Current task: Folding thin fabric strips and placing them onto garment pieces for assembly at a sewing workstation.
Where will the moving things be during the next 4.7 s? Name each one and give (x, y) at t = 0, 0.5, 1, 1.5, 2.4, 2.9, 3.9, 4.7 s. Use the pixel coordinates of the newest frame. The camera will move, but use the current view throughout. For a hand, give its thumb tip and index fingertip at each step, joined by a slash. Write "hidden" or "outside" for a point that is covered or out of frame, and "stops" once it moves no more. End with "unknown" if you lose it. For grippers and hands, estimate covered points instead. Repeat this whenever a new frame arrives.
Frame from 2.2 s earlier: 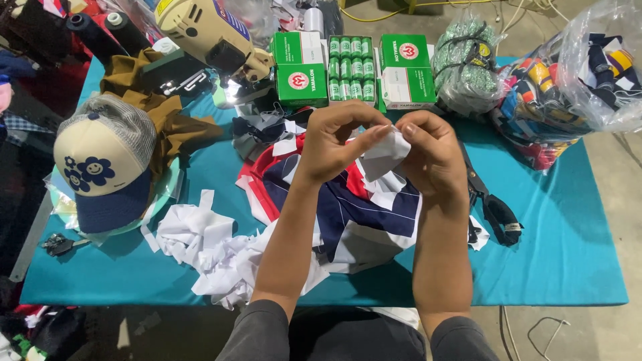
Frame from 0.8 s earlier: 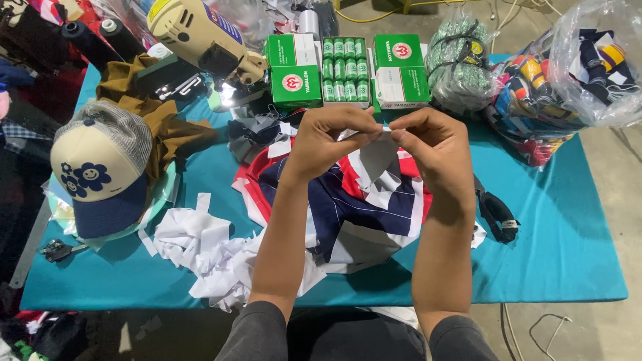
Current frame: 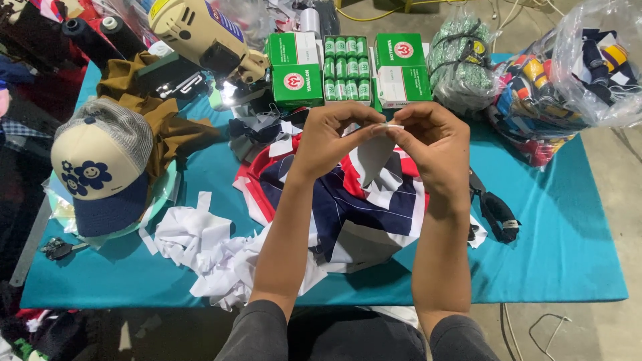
black and white fabric strip: (377, 152) (376, 150) (380, 150) (378, 147) (386, 145) (405, 124) (383, 146) (360, 109)
left hand: (381, 129)/(384, 117) (377, 129)/(381, 115) (380, 127)/(386, 117) (382, 123)/(388, 112) (390, 132)/(397, 118) (407, 135)/(408, 109) (377, 122)/(383, 132) (319, 89)/(319, 81)
right hand: (387, 129)/(396, 115) (388, 128)/(392, 120) (392, 125)/(392, 116) (399, 121)/(397, 109) (415, 127)/(407, 71) (431, 99)/(431, 97) (394, 120)/(393, 116) (382, 135)/(391, 139)

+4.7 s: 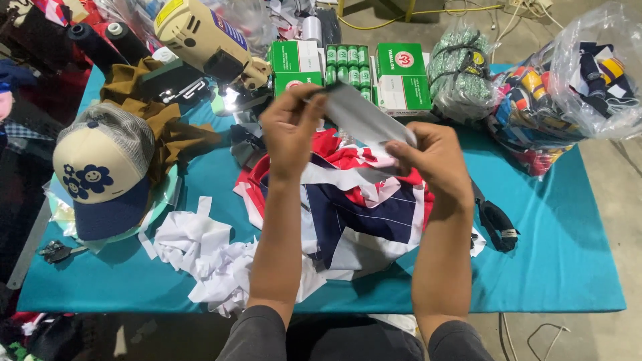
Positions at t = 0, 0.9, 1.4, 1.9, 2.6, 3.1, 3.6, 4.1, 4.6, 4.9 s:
black and white fabric strip: (363, 118) (374, 109) (387, 154) (385, 149) (389, 142) (390, 143) (393, 146) (382, 150) stops
left hand: (323, 99)/(324, 91) (257, 82)/(257, 76) (378, 141)/(383, 130) (381, 139)/(386, 125) (391, 136)/(395, 123) (385, 131)/(390, 125) (377, 132)/(392, 124) (380, 127)/(390, 111) (385, 127)/(391, 112) (388, 127)/(391, 112)
right hand: (385, 144)/(393, 148) (496, 127)/(503, 130) (422, 138)/(415, 114) (396, 135)/(395, 126) (406, 131)/(405, 122) (402, 129)/(406, 112) (402, 132)/(405, 111) (398, 125)/(398, 110) (401, 121)/(398, 112) (405, 123)/(406, 112)

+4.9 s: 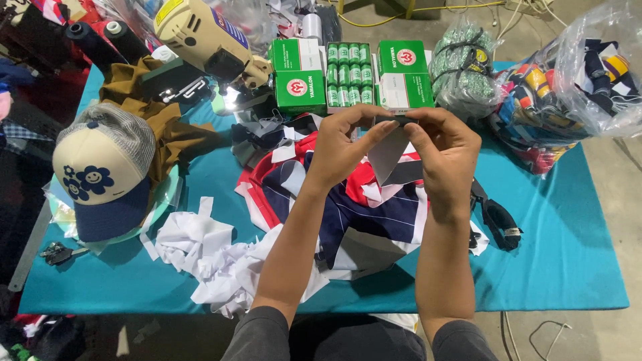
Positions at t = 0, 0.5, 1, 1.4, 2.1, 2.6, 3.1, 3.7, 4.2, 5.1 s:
black and white fabric strip: (388, 148) (391, 145) (395, 148) (401, 147) (397, 145) (400, 135) (401, 133) (414, 136) (449, 134) (469, 123)
left hand: (391, 127)/(394, 112) (390, 127)/(395, 111) (393, 138)/(405, 124) (393, 137)/(401, 117) (393, 131)/(398, 113) (393, 129)/(400, 112) (393, 126)/(400, 108) (407, 135)/(418, 113) (426, 160)/(428, 133) (321, 115)/(310, 133)
right hand: (409, 123)/(409, 111) (420, 124)/(435, 85) (425, 137)/(417, 92) (413, 128)/(416, 120) (408, 126)/(410, 114) (409, 127)/(410, 113) (406, 128)/(411, 112) (422, 148)/(436, 77) (501, 111)/(497, 110) (630, 141)/(637, 131)

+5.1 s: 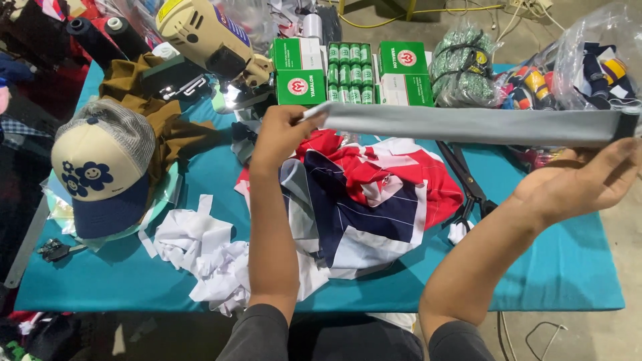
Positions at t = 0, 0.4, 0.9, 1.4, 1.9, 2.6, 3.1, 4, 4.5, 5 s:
black and white fabric strip: (471, 123) (429, 108) (415, 144) (402, 143) (328, 112) (274, 97) (387, 156) (418, 119) (408, 127) (408, 128)
left hand: (324, 114)/(312, 131) (248, 81)/(265, 97) (376, 124)/(379, 98) (400, 143)/(407, 130) (270, 83)/(259, 72) (285, 89)/(284, 81) (399, 148)/(405, 138) (395, 128)/(372, 71) (400, 133)/(405, 112) (397, 131)/(403, 114)
right hand: (630, 143)/(637, 133) (609, 135)/(591, 136) (445, 126)/(446, 120) (410, 136)/(401, 124) (379, 151)/(386, 155) (464, 116)/(460, 119) (413, 143)/(409, 130) (437, 124)/(440, 111) (422, 127)/(426, 110) (425, 140)/(449, 82)

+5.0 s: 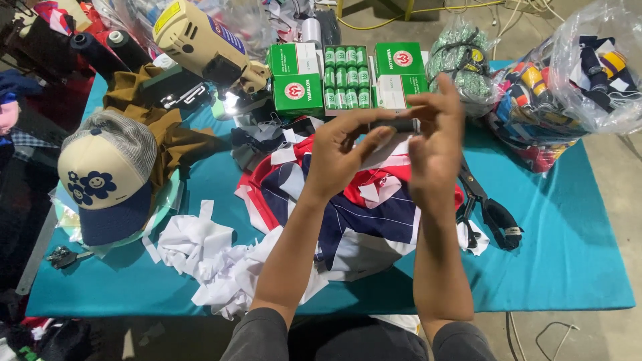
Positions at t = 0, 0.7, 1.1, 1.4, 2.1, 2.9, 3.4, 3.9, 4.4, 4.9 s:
black and white fabric strip: (395, 128) (393, 126) (401, 125) (397, 127) (397, 127) (380, 144) (391, 130) stops
left hand: (386, 132)/(390, 115) (376, 140)/(368, 72) (386, 130)/(394, 106) (395, 135)/(400, 112) (386, 135)/(394, 117) (334, 113)/(373, 99) (368, 118)/(392, 107) (377, 118)/(387, 105) (378, 128)/(392, 107) (383, 131)/(391, 107)
right hand: (410, 140)/(434, 81) (415, 121)/(407, 113) (414, 121)/(410, 107) (421, 131)/(415, 89) (405, 127)/(403, 110) (396, 131)/(390, 121) (403, 121)/(397, 110) (404, 119)/(400, 97) (408, 122)/(404, 106) (401, 126)/(398, 111)

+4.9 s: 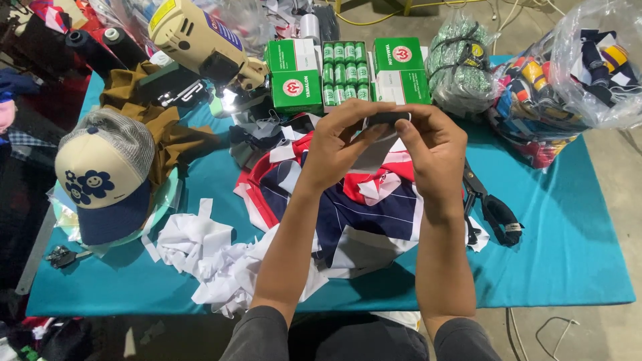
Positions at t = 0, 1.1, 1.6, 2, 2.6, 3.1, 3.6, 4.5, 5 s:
black and white fabric strip: (387, 124) (385, 119) (384, 124) (383, 124) (379, 112) (390, 116) (387, 116) (383, 113) (383, 109)
left hand: (382, 128)/(390, 103) (379, 124)/(385, 105) (384, 130)/(392, 109) (375, 128)/(383, 107) (374, 123)/(377, 100) (382, 131)/(390, 102) (378, 128)/(381, 101) (388, 129)/(375, 85) (380, 124)/(372, 87)
right hand: (400, 122)/(397, 107) (401, 124)/(409, 94) (407, 119)/(399, 101) (393, 126)/(399, 105) (399, 125)/(422, 81) (397, 120)/(399, 102) (391, 124)/(395, 103) (383, 118)/(390, 110) (393, 119)/(388, 114)

